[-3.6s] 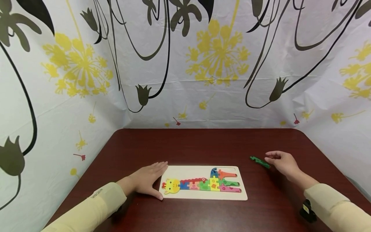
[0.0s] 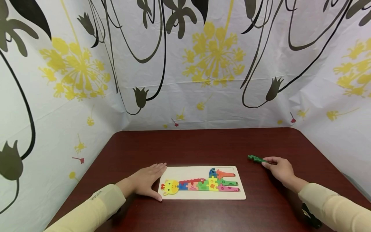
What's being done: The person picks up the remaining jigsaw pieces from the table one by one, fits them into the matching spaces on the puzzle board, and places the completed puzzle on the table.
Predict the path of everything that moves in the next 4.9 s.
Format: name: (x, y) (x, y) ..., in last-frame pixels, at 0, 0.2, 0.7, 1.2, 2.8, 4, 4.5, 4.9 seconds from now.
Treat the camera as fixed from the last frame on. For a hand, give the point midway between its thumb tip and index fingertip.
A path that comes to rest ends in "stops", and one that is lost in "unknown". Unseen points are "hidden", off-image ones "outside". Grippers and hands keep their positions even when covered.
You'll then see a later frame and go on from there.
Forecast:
dark green jigsaw piece: (257, 159) (255, 158) (247, 155) (238, 158) (223, 166) stops
right hand: (266, 162) (264, 161) (256, 158) (247, 159) (231, 166) (230, 168) stops

